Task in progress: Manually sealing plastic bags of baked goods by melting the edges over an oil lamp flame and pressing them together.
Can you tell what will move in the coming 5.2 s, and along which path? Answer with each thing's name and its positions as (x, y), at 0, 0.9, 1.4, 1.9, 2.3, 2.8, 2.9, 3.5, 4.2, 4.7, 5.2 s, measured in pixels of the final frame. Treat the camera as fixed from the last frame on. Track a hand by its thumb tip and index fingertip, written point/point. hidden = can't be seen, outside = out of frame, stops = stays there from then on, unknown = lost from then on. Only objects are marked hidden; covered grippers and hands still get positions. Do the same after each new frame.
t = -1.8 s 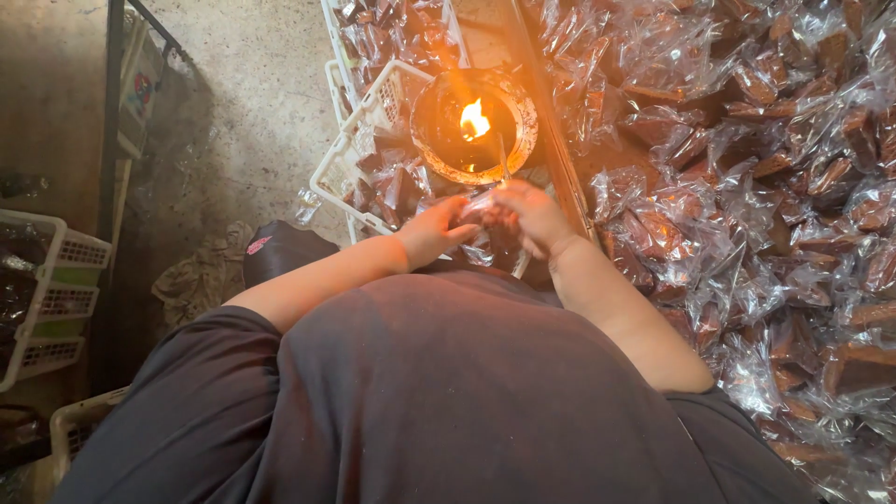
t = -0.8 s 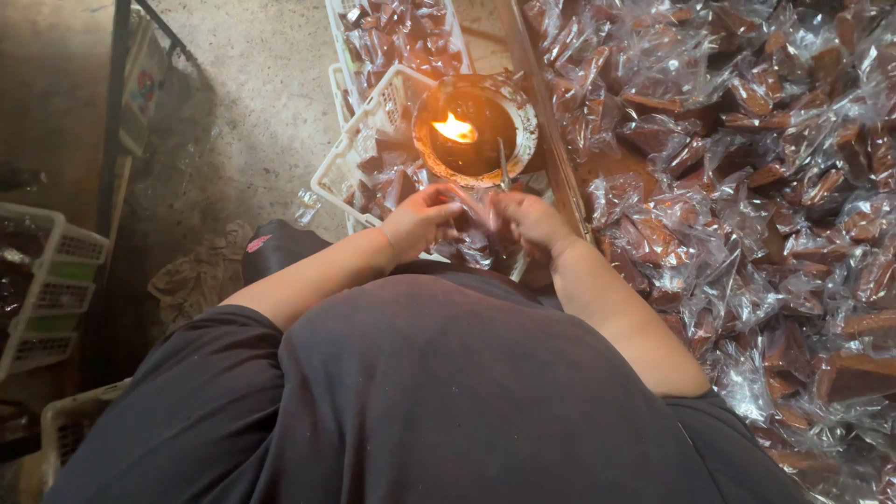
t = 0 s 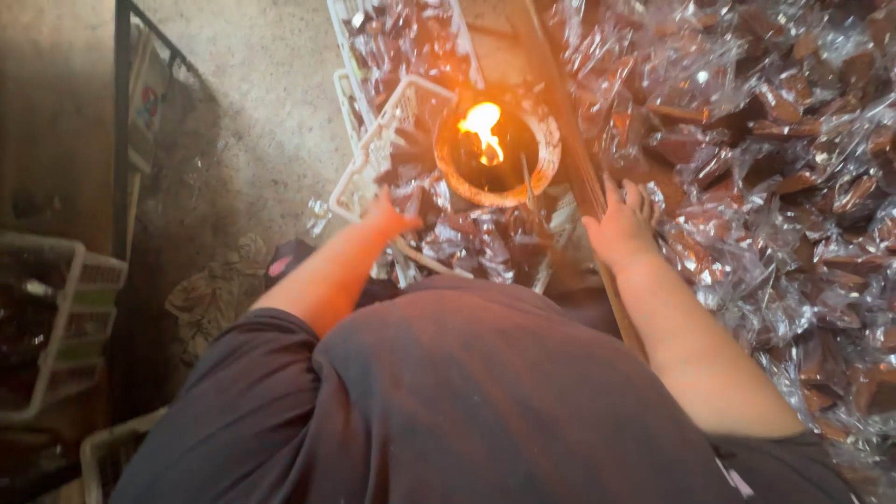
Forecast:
brown cake slice in clear bag: hidden hidden hidden hidden hidden (670, 139) (670, 139) (754, 133) (497, 239) (490, 231) (490, 233)
left hand: (415, 220)/(379, 184) (459, 146)/(460, 154) (475, 267)/(486, 252) (497, 264)/(517, 244) (478, 248)/(498, 230) (400, 259)/(407, 230) (374, 265)/(376, 239) (472, 228)/(486, 217) (474, 213)/(477, 225) (479, 238)/(466, 207) (474, 218)/(465, 223)
right hand: (584, 217)/(608, 173) (585, 207)/(604, 172) (583, 210)/(603, 175) (578, 205)/(595, 174) (578, 206)/(596, 170) (618, 171)/(634, 153) (643, 161)/(659, 136) (729, 111)/(737, 122) (495, 260)/(513, 198) (546, 203)/(544, 199) (499, 240)/(503, 235)

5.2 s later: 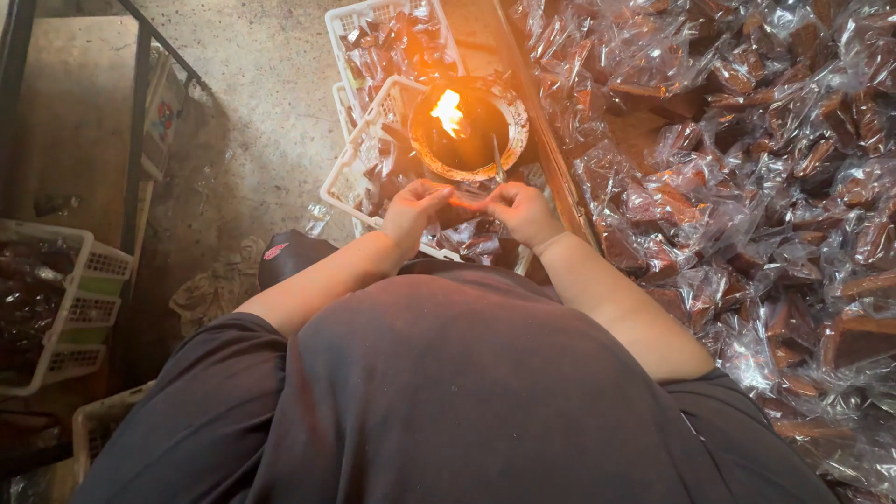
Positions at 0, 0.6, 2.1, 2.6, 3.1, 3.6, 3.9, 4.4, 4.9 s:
brown cake slice in clear bag: hidden hidden hidden (594, 138) (483, 210) (478, 207) (478, 197) (483, 198) (462, 173)
left hand: (451, 189)/(443, 195) (486, 229)/(483, 211) (467, 203)/(466, 202) (461, 205)/(459, 196) (486, 219)/(483, 204) (474, 207)/(463, 207) (462, 191)/(448, 190) (484, 228)/(472, 216) (467, 177)/(476, 192)
right hand: (476, 210)/(480, 206) (522, 157)/(517, 166) (510, 180)/(513, 183) (568, 159)/(588, 145) (483, 196)/(485, 187) (474, 219)/(479, 197) (497, 193)/(503, 201) (520, 163)/(522, 170) (506, 169)/(501, 166)

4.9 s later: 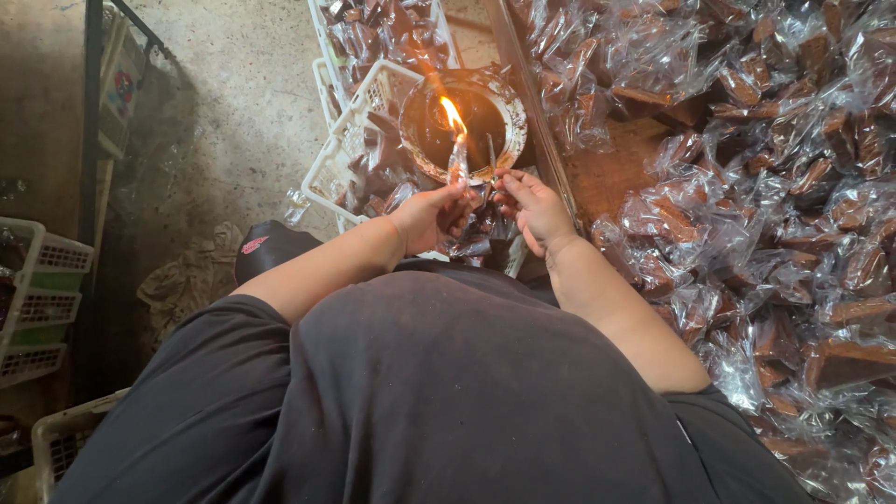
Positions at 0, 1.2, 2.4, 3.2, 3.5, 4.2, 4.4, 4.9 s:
brown cake slice in clear bag: (678, 154) (683, 161) (469, 206) (469, 204) (445, 217) (479, 223) (468, 206) (486, 202)
left hand: (464, 184)/(472, 199) (453, 221)/(441, 201) (459, 204)/(464, 183) (456, 211)/(463, 183) (426, 183)/(465, 194) (457, 207)/(452, 209) (449, 198)/(441, 198) (477, 238)/(466, 226)
right hand: (505, 177)/(500, 172) (640, 183)/(677, 153) (488, 215)/(480, 199) (488, 205)/(495, 193) (473, 219)/(469, 219) (496, 203)/(519, 153) (485, 208)/(493, 199) (524, 172)/(528, 173)

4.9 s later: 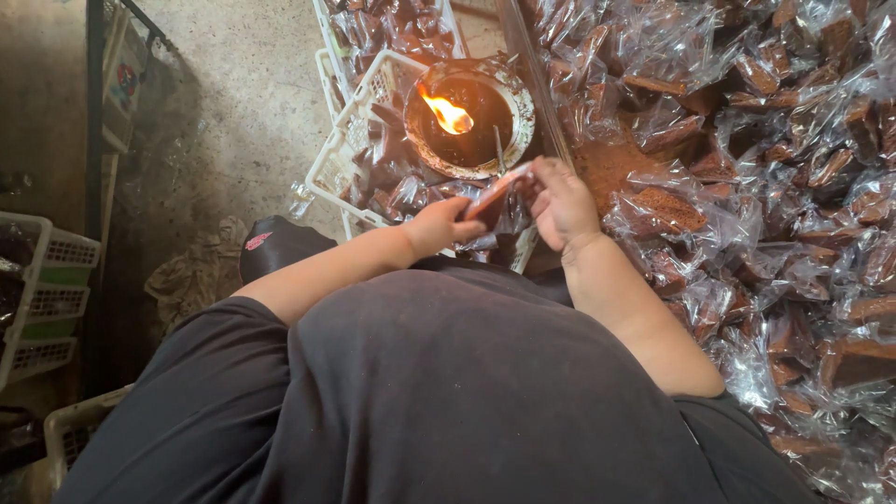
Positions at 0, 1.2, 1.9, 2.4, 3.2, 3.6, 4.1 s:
brown cake slice in clear bag: (490, 197) (471, 203) hidden hidden hidden hidden hidden
brown cake slice in clear bag: (664, 210) (664, 210) (672, 165) (489, 221) (469, 203) (473, 205) (482, 201)
left hand: (481, 234)/(470, 221) (465, 200)/(467, 194) (463, 212)/(458, 197) (475, 220)/(483, 193) (442, 173)/(481, 187) (467, 211)/(476, 188) (463, 200)/(460, 197)
right hand: (529, 166)/(533, 168) (481, 213)/(483, 215) (646, 164)/(658, 164) (516, 185)/(517, 175) (494, 204)/(498, 200) (493, 206)/(494, 202) (518, 186)/(523, 154)

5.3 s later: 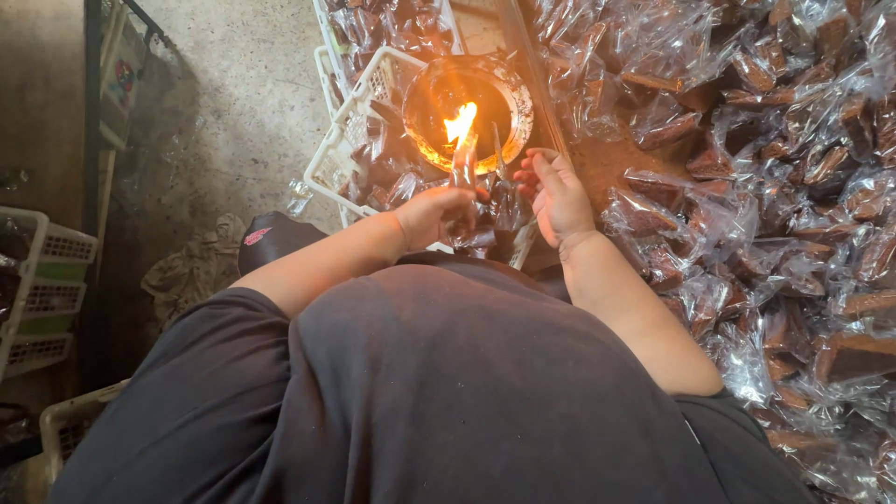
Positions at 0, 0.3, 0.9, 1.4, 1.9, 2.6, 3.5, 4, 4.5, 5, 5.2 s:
brown cake slice in clear bag: (463, 171) (459, 166) (476, 208) (444, 218) hidden hidden hidden hidden hidden hidden hidden
brown cake slice in clear bag: hidden hidden hidden hidden (655, 140) (444, 203) (453, 209) (457, 201) (455, 205) (465, 168) (475, 165)
left hand: (473, 198)/(477, 201) (467, 188)/(484, 193) (469, 221)/(462, 190) (441, 208)/(442, 202) (436, 204)/(437, 184) (443, 210)/(434, 182) (448, 214)/(444, 210) (441, 204)/(444, 187) (459, 219)/(455, 221) (413, 169)/(405, 138) (420, 185)/(426, 169)
right hand: (538, 156)/(532, 154) (519, 169)/(515, 163) (484, 187)/(487, 201) (560, 165)/(566, 163) (637, 156)/(660, 147) (453, 226)/(464, 173) (482, 178)/(497, 158) (480, 198)/(481, 200) (457, 196)/(453, 196) (455, 169)/(460, 179) (469, 148)/(474, 163)

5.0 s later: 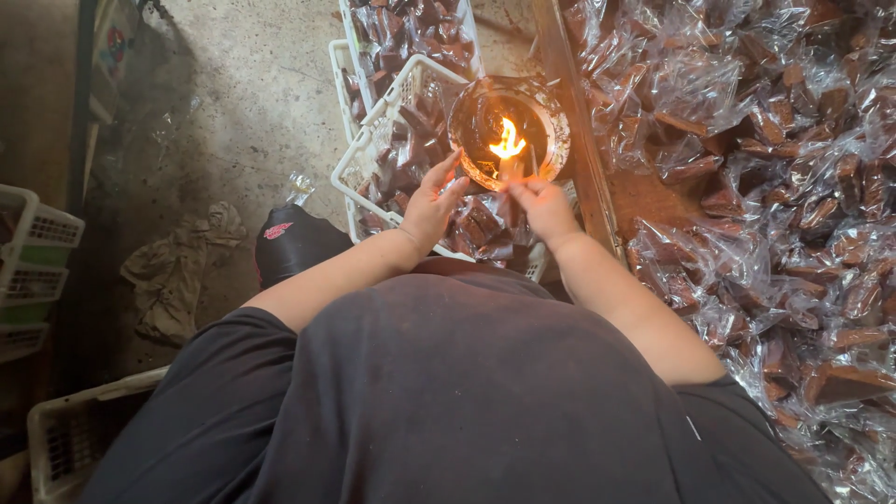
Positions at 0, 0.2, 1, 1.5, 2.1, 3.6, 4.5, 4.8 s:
brown cake slice in clear bag: (511, 186) (516, 182) (489, 229) hidden hidden hidden hidden hidden
brown cake slice in clear bag: hidden hidden hidden (714, 200) (514, 209) (508, 223) (501, 214) (503, 201)
left hand: (467, 184)/(460, 153) (469, 199)/(474, 183) (479, 217)/(484, 204) (471, 216)/(467, 218) (513, 247)/(520, 191) (488, 212)/(482, 210) (508, 232)/(510, 201) (469, 186)/(471, 160)
right hand: (503, 187)/(503, 196) (513, 167)/(514, 180) (520, 204)/(516, 221) (702, 198)/(722, 198) (532, 218)/(535, 202) (524, 230)/(527, 227) (492, 220)/(489, 217) (504, 206)/(503, 206)

